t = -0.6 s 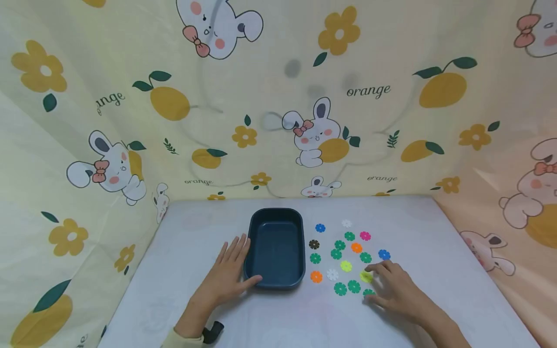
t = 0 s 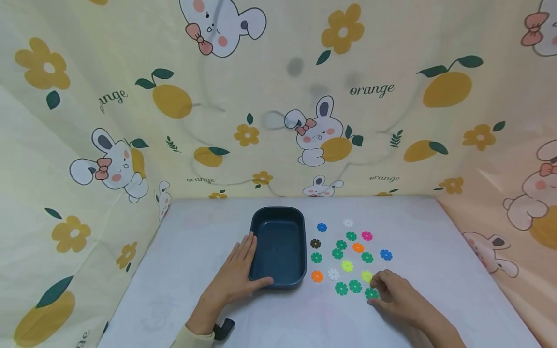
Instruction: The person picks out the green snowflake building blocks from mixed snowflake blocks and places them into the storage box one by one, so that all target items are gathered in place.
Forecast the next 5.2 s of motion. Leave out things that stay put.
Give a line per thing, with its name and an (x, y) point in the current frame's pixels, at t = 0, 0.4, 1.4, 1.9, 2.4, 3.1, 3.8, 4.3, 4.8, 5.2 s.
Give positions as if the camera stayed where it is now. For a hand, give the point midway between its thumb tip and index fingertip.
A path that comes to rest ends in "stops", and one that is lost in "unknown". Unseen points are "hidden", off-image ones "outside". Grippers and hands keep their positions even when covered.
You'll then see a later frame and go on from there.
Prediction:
green snowflake block: (372, 294) (370, 289) (312, 247) (280, 251) (267, 260) (265, 267) stops
right hand: (373, 296) (372, 291) (318, 244) (288, 248) (274, 255) (271, 257) (313, 244) (323, 258) stops

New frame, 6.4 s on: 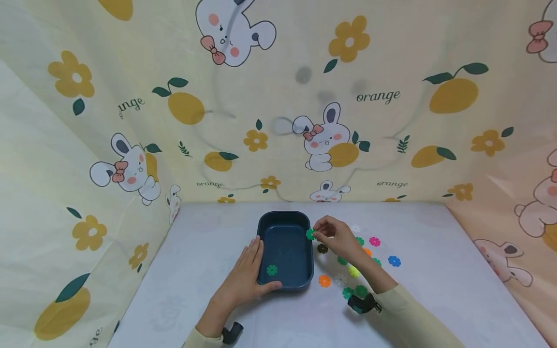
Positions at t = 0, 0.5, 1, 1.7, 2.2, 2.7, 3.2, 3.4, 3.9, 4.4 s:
green snowflake block: (311, 234) (286, 240) (275, 248) (272, 254) stops
right hand: (318, 232) (294, 238) (282, 244) (280, 250) (279, 251) (277, 247) (293, 238) (308, 239) (340, 252) (346, 259)

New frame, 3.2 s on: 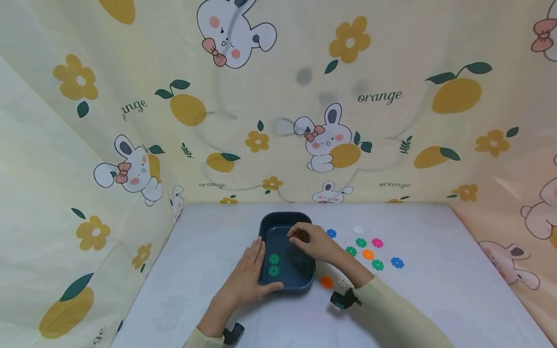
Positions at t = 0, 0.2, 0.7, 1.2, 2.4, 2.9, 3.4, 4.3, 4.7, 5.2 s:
green snowflake block: (345, 260) (345, 260) (345, 260) (345, 260) (331, 244) (306, 237) (287, 240) (278, 244) (274, 248) (274, 250)
right hand: (294, 239) (310, 240) (342, 253) (348, 261) (338, 242) (312, 234) (295, 238) (285, 242) (282, 245) (284, 236)

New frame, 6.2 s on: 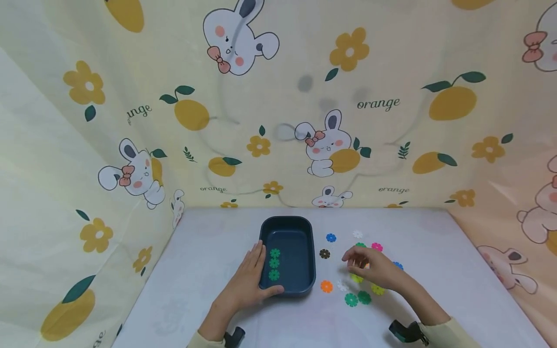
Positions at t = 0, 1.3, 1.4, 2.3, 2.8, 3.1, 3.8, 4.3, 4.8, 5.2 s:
green snowflake block: (351, 300) (351, 299) (350, 299) (324, 256) (303, 243) (292, 239) (282, 237) (279, 239) (276, 243) (277, 244)
right hand: (350, 266) (356, 298) (356, 298) (330, 256) (310, 240) (299, 236) (288, 234) (288, 236) (285, 239) (284, 233)

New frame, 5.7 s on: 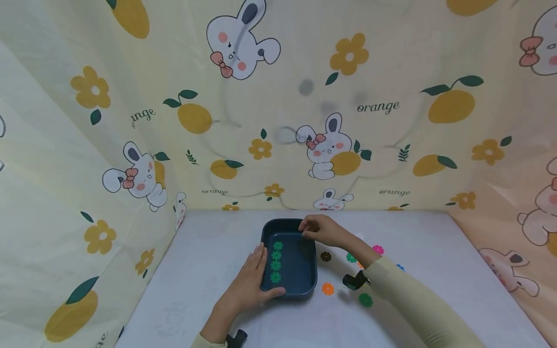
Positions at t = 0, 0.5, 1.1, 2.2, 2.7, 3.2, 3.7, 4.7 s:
green snowflake block: (366, 300) (366, 300) (366, 300) (361, 297) (349, 286) (334, 265) (311, 256) (289, 270)
right hand: (307, 232) (335, 246) (363, 282) (365, 297) (356, 283) (340, 263) (317, 253) (293, 265)

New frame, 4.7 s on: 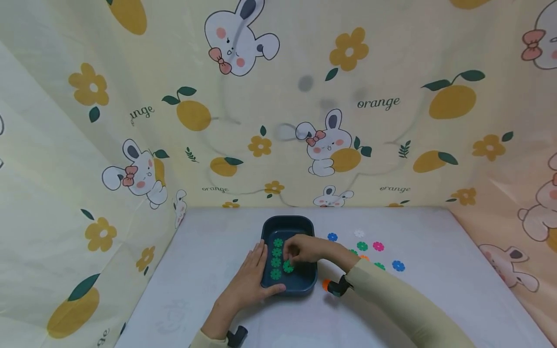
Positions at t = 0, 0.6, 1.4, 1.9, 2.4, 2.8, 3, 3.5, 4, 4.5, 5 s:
green snowflake block: (352, 252) (352, 252) (352, 252) (352, 252) (352, 252) (351, 253) (350, 253) (339, 244) (311, 240) (292, 250) (288, 258)
right hand: (293, 261) (292, 267) (311, 245) (344, 244) (357, 255) (356, 255) (354, 254) (345, 241) (319, 238) (299, 246) (293, 252)

